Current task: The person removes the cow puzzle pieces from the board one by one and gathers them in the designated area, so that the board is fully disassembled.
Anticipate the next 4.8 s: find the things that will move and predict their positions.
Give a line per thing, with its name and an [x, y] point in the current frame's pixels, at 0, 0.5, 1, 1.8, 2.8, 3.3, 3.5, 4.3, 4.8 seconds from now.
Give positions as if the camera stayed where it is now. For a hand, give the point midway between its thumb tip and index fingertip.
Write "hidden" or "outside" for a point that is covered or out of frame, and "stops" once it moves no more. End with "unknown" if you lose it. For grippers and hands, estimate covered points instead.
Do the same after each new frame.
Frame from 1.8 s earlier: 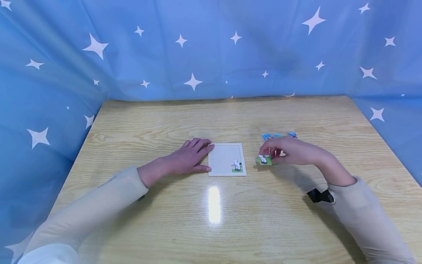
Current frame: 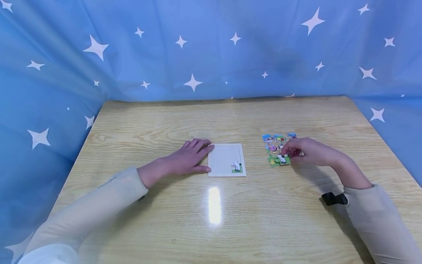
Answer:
right hand: [291, 159] [293, 159] [292, 159] [278, 162] [258, 164] [249, 164] [246, 165] [242, 168] [243, 167]

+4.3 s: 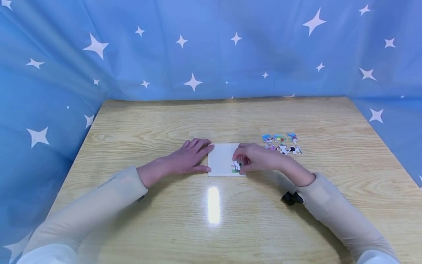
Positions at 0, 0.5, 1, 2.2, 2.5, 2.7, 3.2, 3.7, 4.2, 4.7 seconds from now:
corner puzzle piece with cow body: [236, 167] [236, 166] [239, 164] [271, 159] [278, 158] [284, 157] [295, 157] [302, 158] [302, 157] [303, 161]
right hand: [242, 168] [243, 167] [246, 163] [274, 156] [282, 155] [289, 154] [299, 152] [306, 151] stops

